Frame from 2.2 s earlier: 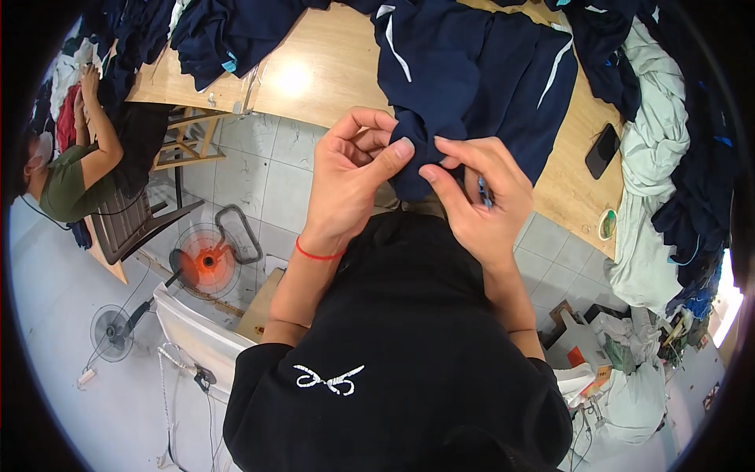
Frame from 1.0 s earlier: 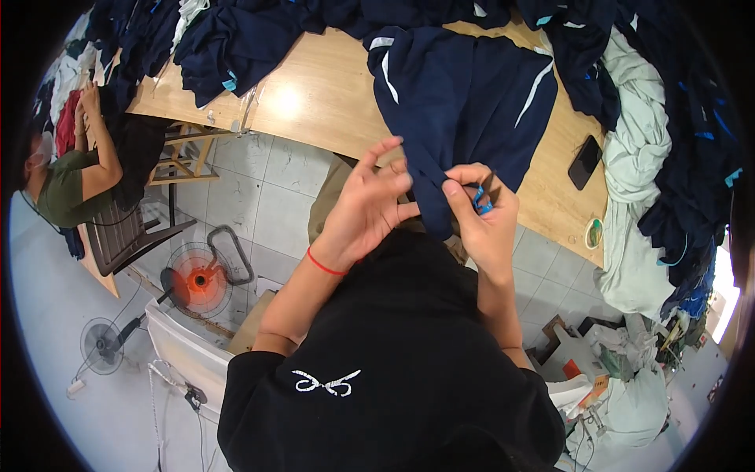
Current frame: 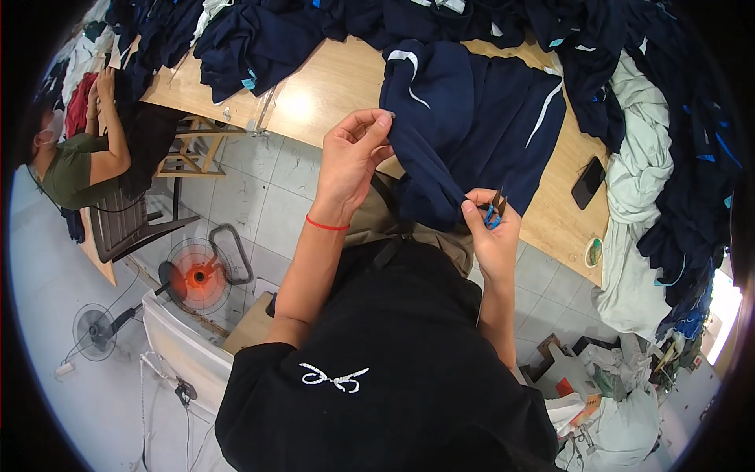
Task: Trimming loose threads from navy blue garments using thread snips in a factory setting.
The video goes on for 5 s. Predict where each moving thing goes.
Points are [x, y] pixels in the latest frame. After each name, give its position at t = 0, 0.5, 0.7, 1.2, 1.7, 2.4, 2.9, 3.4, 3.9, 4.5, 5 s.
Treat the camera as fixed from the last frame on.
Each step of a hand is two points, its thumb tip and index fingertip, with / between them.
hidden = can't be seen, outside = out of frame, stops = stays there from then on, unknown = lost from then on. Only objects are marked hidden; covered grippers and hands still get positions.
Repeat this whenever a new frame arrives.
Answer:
navy garment with white trim: [466, 124] [445, 127] [457, 126] [460, 127] [452, 113] [487, 137] [454, 126] [420, 113] [452, 116] [442, 118] [465, 152]
blue-handled thread snips: [495, 210] [532, 207] [553, 217] [525, 210] [519, 204] [594, 222] [578, 216] [523, 194] [491, 213] [515, 205] hidden
left hand: [386, 117]/[387, 115] [315, 97]/[307, 80] [391, 152]/[380, 123] [460, 216]/[462, 197] [425, 178]/[451, 155] [377, 150]/[369, 149] [368, 136]/[362, 132] [389, 156]/[387, 122] [413, 130]/[431, 110] [429, 163]/[424, 154] [390, 129]/[401, 132]
right hand: [467, 201]/[469, 199] [511, 193]/[510, 189] [542, 204]/[543, 203] [504, 198]/[511, 206] [518, 181]/[507, 184] [579, 184]/[574, 211] [557, 190]/[553, 202] [508, 184]/[514, 177] [474, 208]/[475, 203] [501, 196]/[507, 187] [589, 214]/[584, 217]

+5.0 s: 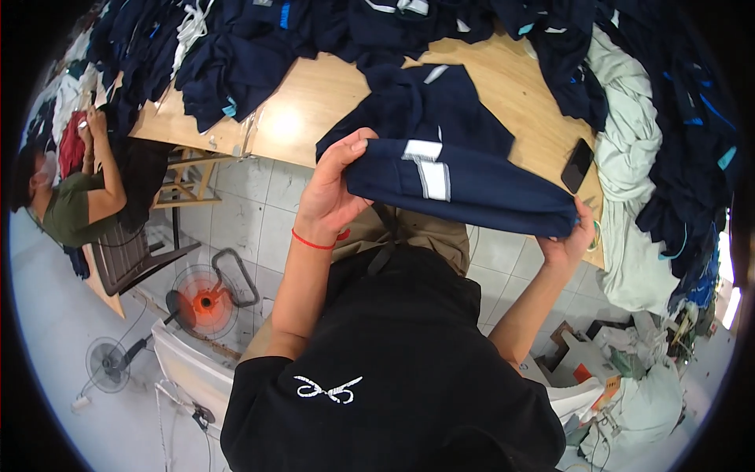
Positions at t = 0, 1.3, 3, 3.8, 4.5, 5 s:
blue-handled thread snips: hidden [549, 216] [514, 231] [481, 213] [467, 213] [462, 211]
left hand: [360, 141]/[372, 143] [294, 134]/[318, 117] [423, 190]/[434, 173] [432, 187]/[432, 189] [429, 190]/[432, 181] [430, 195]/[434, 185]
right hand: [578, 197]/[572, 200] [561, 188]/[559, 188] [479, 198]/[485, 175] [454, 191]/[455, 191] [449, 207]/[462, 200] [443, 206]/[456, 204]

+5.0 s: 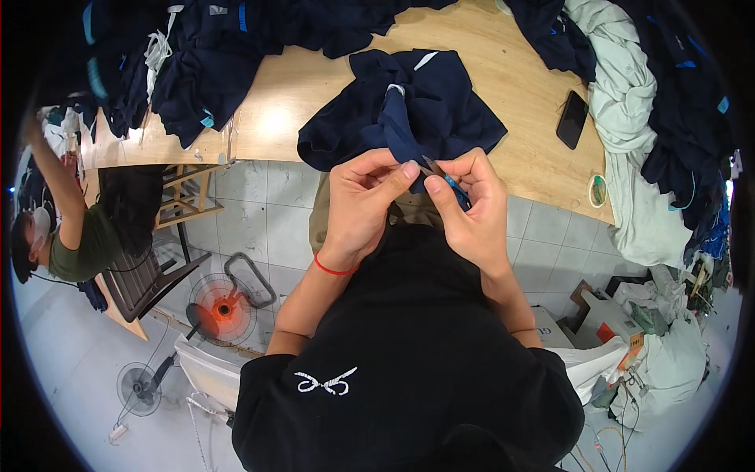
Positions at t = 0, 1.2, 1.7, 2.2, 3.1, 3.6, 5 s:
blue-handled thread snips: [448, 182] hidden [454, 184] [472, 186] [513, 165] [491, 154] [460, 188]
left hand: [411, 170]/[414, 159] [400, 157]/[404, 149] [403, 163]/[405, 155] [409, 164]/[409, 156] [315, 128]/[315, 120] [402, 140]/[402, 134] [398, 163]/[415, 166]
right hand: [427, 179]/[442, 176] [469, 164]/[475, 158] [426, 186]/[446, 168] [430, 175]/[444, 166] [497, 155]/[495, 155] [467, 145]/[462, 145] [429, 187]/[452, 178]

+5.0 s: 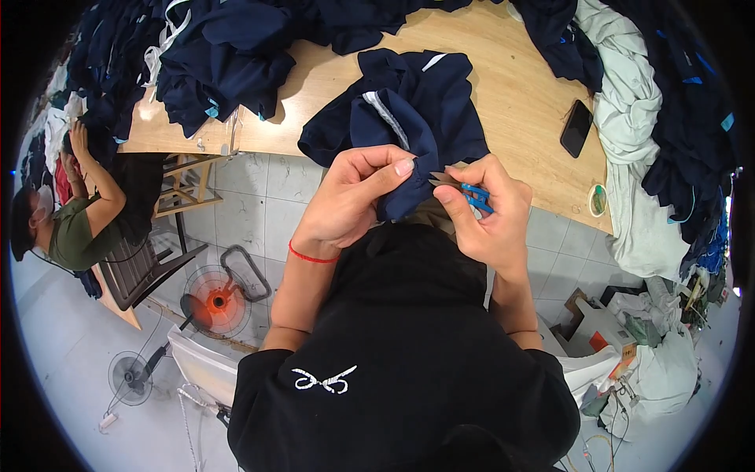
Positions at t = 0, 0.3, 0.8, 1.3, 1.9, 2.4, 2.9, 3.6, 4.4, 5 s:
navy garment with white trim: [401, 122] [401, 122] [401, 123] [401, 124] [401, 121] [402, 119] [419, 128] [409, 115] [417, 99] [415, 84]
blue-handled thread snips: [465, 191] [467, 194] [465, 196] [477, 193] [501, 177] [477, 170] [552, 174] [461, 168] [596, 168] [424, 137]
left hand: [405, 163]/[422, 168] [406, 166]/[421, 170] [412, 170]/[422, 175] [413, 169]/[423, 176] [395, 153]/[416, 148] [403, 166]/[422, 147] [389, 150]/[385, 118] [356, 160]/[345, 134] [310, 24]/[299, 8] [364, 167]/[350, 153]
right hand: [434, 189]/[458, 181] [436, 188]/[460, 182] [433, 199]/[458, 186] [440, 192]/[465, 184] [472, 168]/[481, 155] [446, 163]/[447, 153] [542, 163]/[547, 151] [449, 173]/[461, 144] [578, 143]/[576, 138] [406, 136]/[410, 127]

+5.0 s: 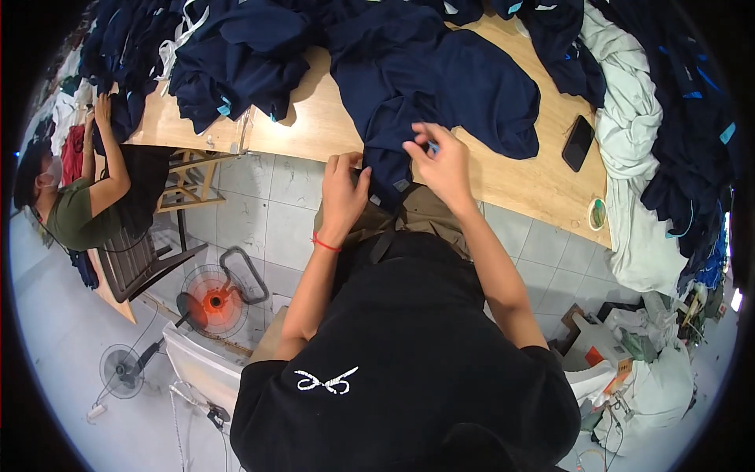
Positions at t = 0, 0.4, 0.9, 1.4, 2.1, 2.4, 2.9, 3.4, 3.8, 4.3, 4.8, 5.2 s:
navy garment with white trim: [425, 94] [425, 89] [430, 98] [438, 105] [420, 124] [435, 113] [442, 106] [438, 105] [435, 108] [439, 106] [439, 104] [440, 97]
blue-handled thread snips: [432, 146] [463, 160] [501, 161] [535, 171] [528, 183] [527, 178] [510, 179] [497, 178] [497, 179] [501, 180] [491, 177] [475, 203]
left hand: [372, 173]/[359, 158] [422, 169]/[418, 158] [380, 184]/[366, 167] [413, 192]/[405, 187] [277, 148]/[280, 161] [301, 132]/[353, 110] [337, 131]/[392, 102] [374, 140]/[379, 99] [377, 137]/[369, 103] [399, 152]/[385, 108] [413, 168]/[391, 110] [426, 174]/[407, 119]
right hand: [414, 145]/[419, 136] [440, 155]/[440, 156] [474, 153]/[474, 148] [518, 155]/[519, 160] [522, 176]/[523, 173] [521, 167]/[520, 168] [505, 163]/[506, 165] [481, 166]/[485, 173] [481, 167]/[483, 173] [487, 168]/[487, 171] [469, 168]/[463, 162] [447, 173]/[451, 163]

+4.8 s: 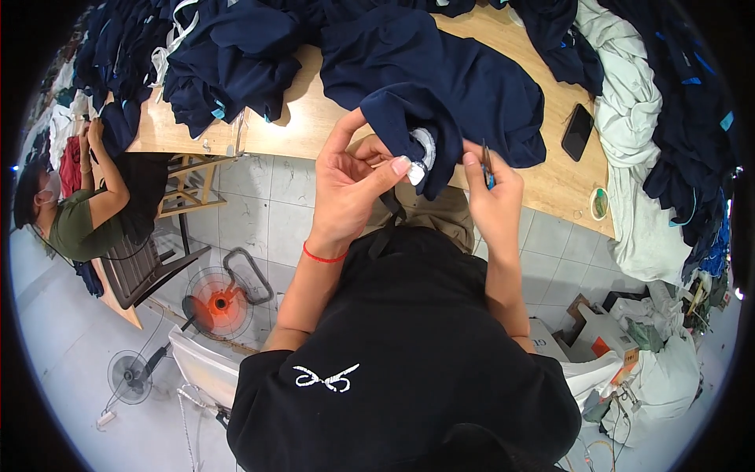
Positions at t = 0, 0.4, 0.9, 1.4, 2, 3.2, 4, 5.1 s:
navy garment with white trim: [431, 97] [431, 89] [430, 90] [429, 92] [429, 89] [424, 96] [420, 88] [414, 94]
blue-handled thread snips: [487, 169] [470, 196] [469, 188] [489, 180] [445, 181] hidden [439, 120] [469, 190]
left hand: [404, 163]/[380, 105] [418, 168]/[397, 113] [415, 166]/[392, 112] [407, 164]/[385, 114] [405, 164]/[383, 115] [351, 149]/[337, 104] [418, 184]/[436, 178] [409, 165]/[406, 135]
right hand: [464, 160]/[458, 154] [440, 167]/[442, 156] [439, 169]/[444, 157] [464, 157]/[462, 155] [422, 177]/[435, 167] [485, 145]/[484, 142] [406, 121]/[417, 130] [448, 184]/[463, 166]

